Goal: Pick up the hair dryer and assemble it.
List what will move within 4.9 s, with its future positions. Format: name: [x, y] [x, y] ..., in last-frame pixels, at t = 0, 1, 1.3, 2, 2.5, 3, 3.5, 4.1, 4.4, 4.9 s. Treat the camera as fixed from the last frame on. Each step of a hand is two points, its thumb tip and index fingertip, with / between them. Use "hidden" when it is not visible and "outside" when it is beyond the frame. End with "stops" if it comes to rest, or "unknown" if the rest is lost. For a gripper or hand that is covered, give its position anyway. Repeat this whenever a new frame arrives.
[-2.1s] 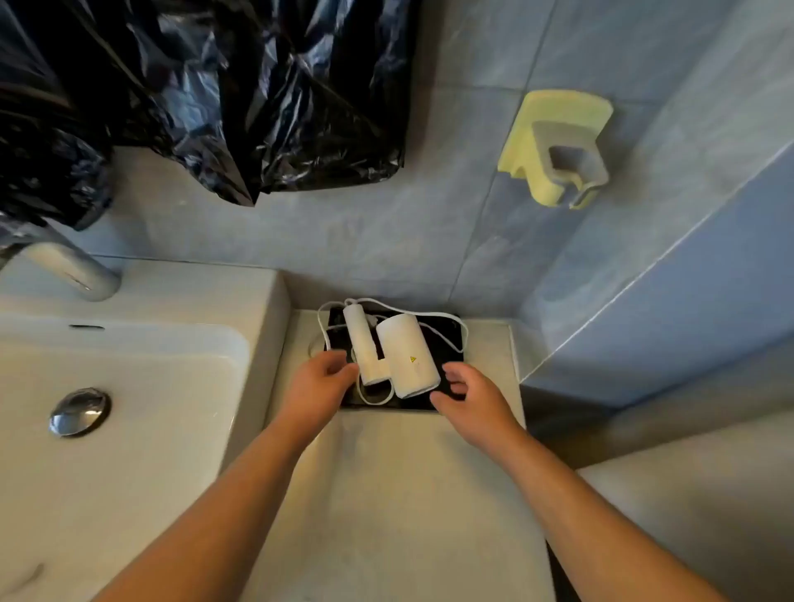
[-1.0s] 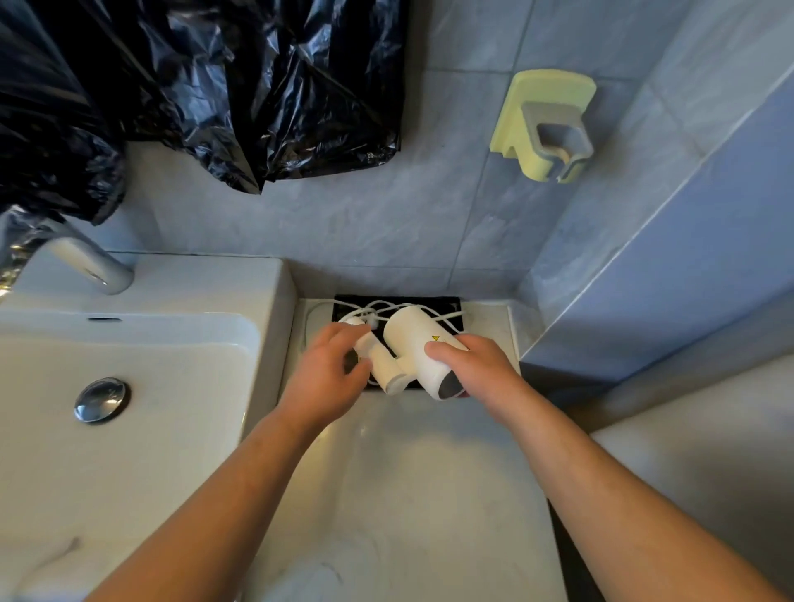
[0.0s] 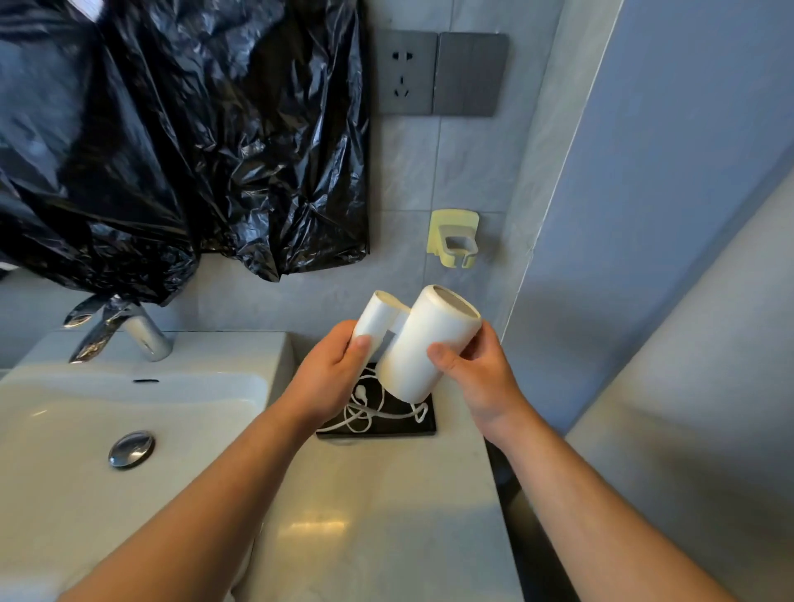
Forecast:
white hair dryer with power cord: [413, 340] [419, 372] [423, 367] [386, 306] [307, 339] [272, 346] [280, 325] [275, 309] [267, 279] [327, 252]
left hand: [367, 334]/[376, 338] [374, 385]/[343, 386] [381, 382]/[350, 389] [364, 307]/[326, 250] [298, 309]/[287, 288] [222, 319]/[258, 329] [260, 307]/[223, 268] [247, 217]/[264, 193] [207, 178]/[221, 180] [251, 210]/[272, 218]
right hand: [423, 352]/[444, 316] [417, 355]/[431, 324] [418, 339]/[429, 321] [413, 296]/[427, 249] [473, 301]/[469, 282] [404, 280]/[427, 230] [288, 203]/[278, 192] [333, 248]/[326, 241] [307, 290]/[302, 276] [321, 284]/[354, 239]

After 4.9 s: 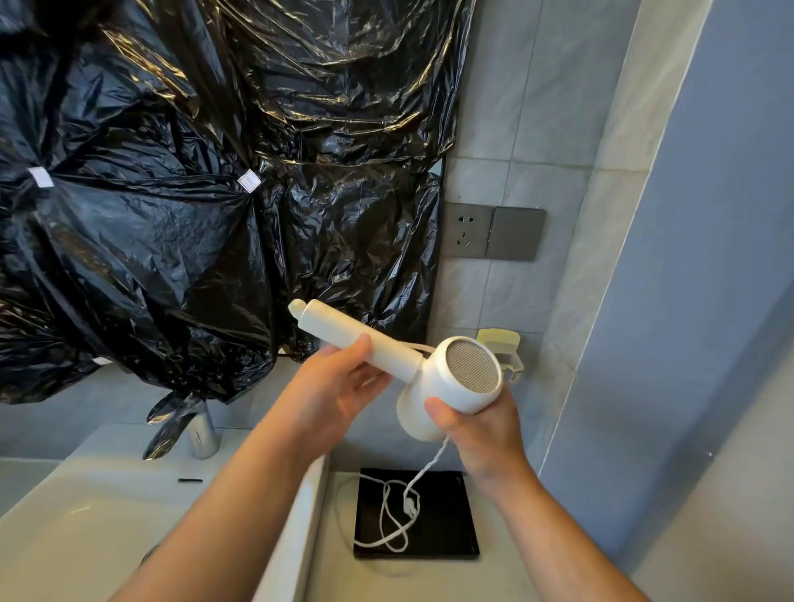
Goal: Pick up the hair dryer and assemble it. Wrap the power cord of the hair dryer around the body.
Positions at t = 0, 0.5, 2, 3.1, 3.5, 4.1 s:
white hair dryer with power cord: [429, 376] [439, 382] [394, 355] [400, 434] [386, 405] [384, 338]
left hand: [374, 340]/[383, 345] [398, 402]/[385, 370] [369, 371]/[339, 357] [363, 433]/[343, 424] [362, 406]/[337, 387] [376, 353]/[352, 377]
right hand: [430, 405]/[446, 364] [428, 416]/[452, 355] [418, 385]/[413, 383] [417, 390]/[419, 393] [411, 361]/[415, 375] [398, 366]/[393, 360]

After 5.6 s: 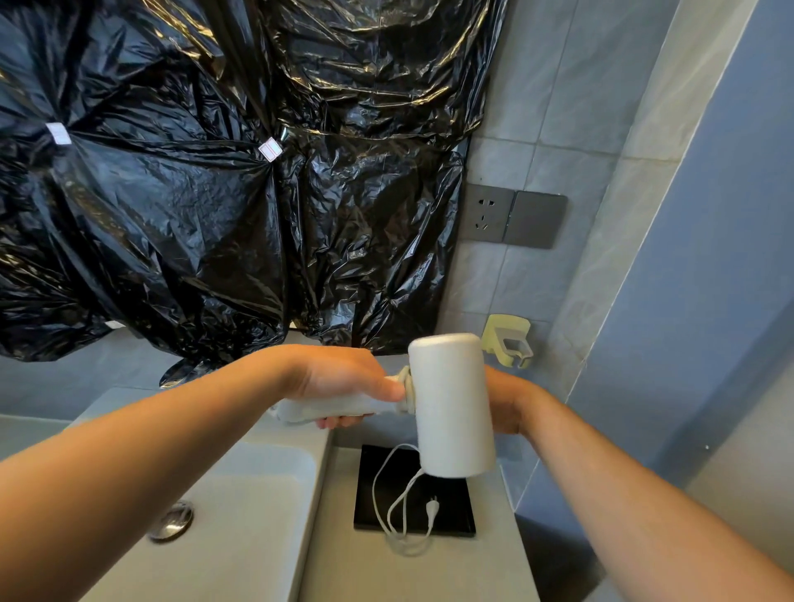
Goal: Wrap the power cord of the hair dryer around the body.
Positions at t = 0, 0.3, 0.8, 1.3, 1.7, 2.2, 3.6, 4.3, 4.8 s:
white hair dryer with power cord: [432, 401] [424, 431] [400, 408] [401, 347] [398, 339] [415, 332] [440, 347] [432, 386] [427, 408]
left hand: [410, 395]/[374, 418] [399, 428]/[359, 418] [389, 408]/[355, 393] [391, 371]/[354, 372] [377, 355]/[376, 386] [395, 343]/[402, 385] unknown
right hand: [427, 386]/[422, 392] [421, 392]/[420, 384] [404, 373]/[403, 369] [388, 373]/[378, 364] [403, 373]/[386, 366] [422, 361]/[414, 380] [458, 332]/[448, 328] [430, 342]/[403, 356] [424, 362]/[404, 381]

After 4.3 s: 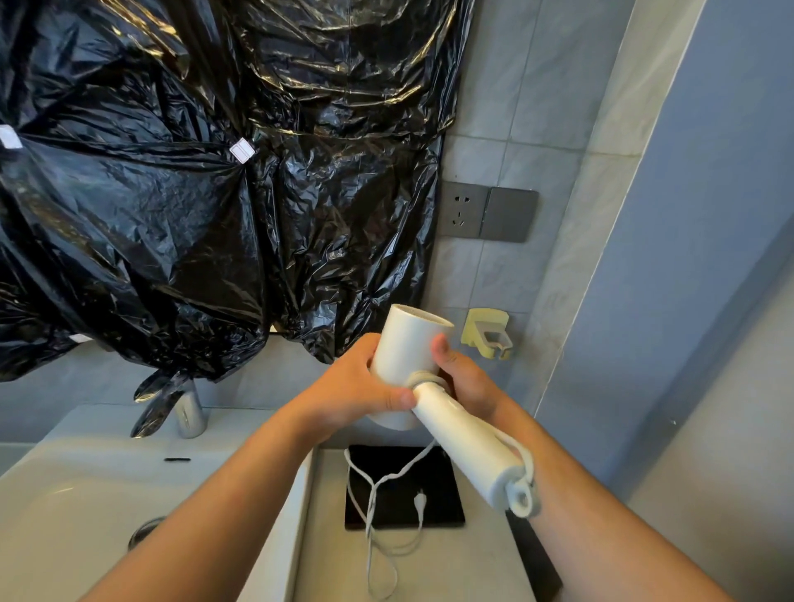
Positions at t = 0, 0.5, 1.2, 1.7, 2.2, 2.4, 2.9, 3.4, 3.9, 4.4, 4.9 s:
white hair dryer with power cord: [419, 382] [415, 404] [409, 450] [403, 475] [400, 490] [395, 493] [376, 503] [407, 521] [426, 516] [419, 521] [411, 523]
left hand: [425, 406]/[410, 362] [423, 422]/[421, 381] [422, 459]/[399, 442] [418, 484]/[387, 451] [413, 502]/[376, 473] [413, 502]/[371, 485] [390, 495]/[344, 480] [414, 551]/[403, 499] [436, 576]/[404, 468] [433, 570]/[409, 499] [426, 569]/[400, 488]
right hand: [417, 339]/[388, 354] [411, 359]/[390, 378] [429, 461]/[422, 449] [427, 490]/[420, 476] [426, 499]/[420, 515] [413, 509]/[412, 528] [411, 546]/[417, 559] [449, 508]/[451, 518] [457, 498]/[456, 518] [452, 504]/[454, 516] [449, 506]/[442, 526]

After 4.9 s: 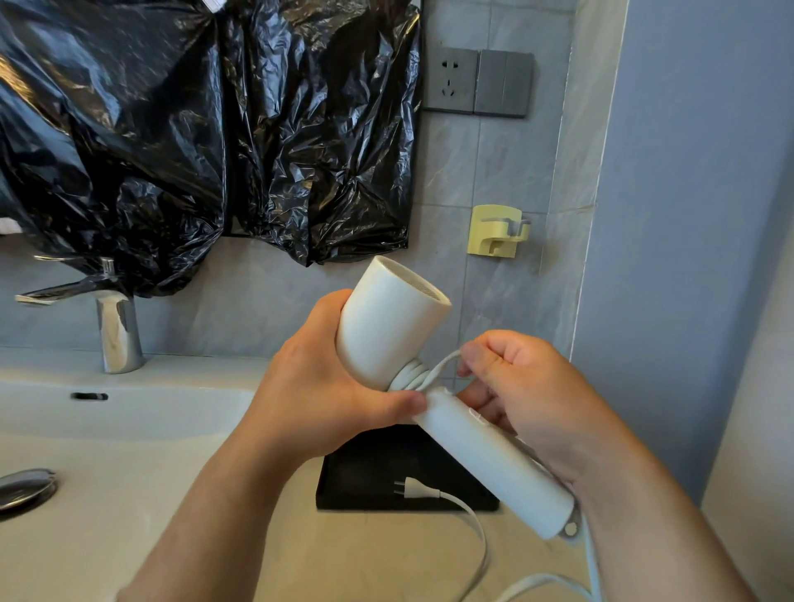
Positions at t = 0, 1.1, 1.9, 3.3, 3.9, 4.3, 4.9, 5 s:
white hair dryer with power cord: [401, 360] [356, 307] [391, 342] [396, 363] [423, 354] [414, 349] [405, 349] [392, 355]
left hand: [426, 410]/[381, 299] [394, 330]/[312, 282] [422, 393]/[361, 271] [416, 426]/[381, 306] [437, 419]/[399, 281] [434, 410]/[378, 276] [419, 395]/[380, 288] [401, 396]/[374, 296]
right hand: [462, 347]/[454, 374] [406, 374]/[390, 386] [423, 368]/[435, 387] [437, 388]/[449, 399] [481, 347]/[455, 354] [466, 353]/[445, 355] [480, 374]/[453, 360] [482, 390]/[447, 372]

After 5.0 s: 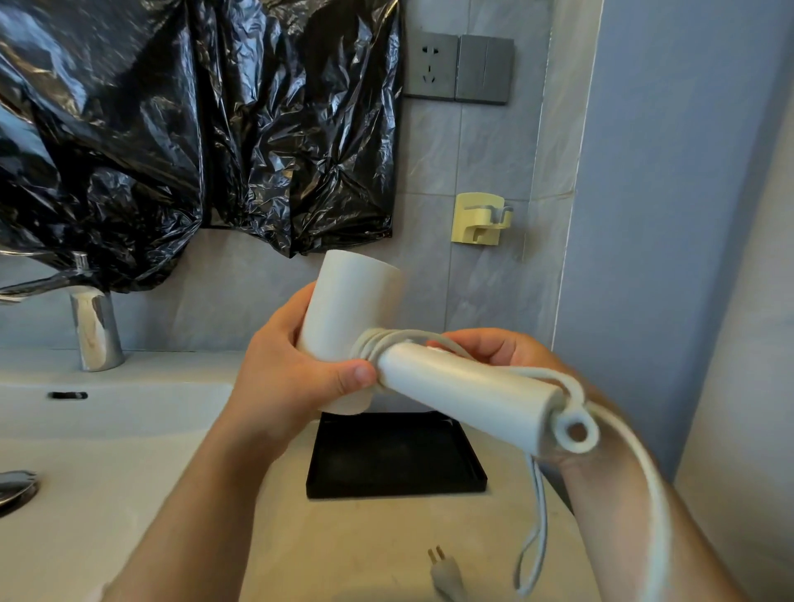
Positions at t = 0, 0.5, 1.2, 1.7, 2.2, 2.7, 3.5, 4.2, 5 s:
white hair dryer with power cord: [376, 341] [362, 309] [336, 309] [264, 271] [276, 269] [264, 270] [240, 238] [332, 245] [348, 320]
left hand: [384, 380]/[357, 284] [380, 332]/[342, 279] [380, 340]/[258, 252] [320, 286]/[187, 246] [328, 287]/[193, 241] [312, 282]/[198, 247] [300, 239]/[154, 211] [393, 276]/[212, 180] [390, 358]/[278, 252]
right hand: [465, 372]/[431, 356] [409, 360]/[392, 323] [384, 374]/[403, 398] [439, 386]/[395, 383] [448, 411]/[432, 421] [456, 386]/[429, 386] [535, 399]/[569, 455] [424, 358]/[426, 311] [421, 381]/[436, 387]

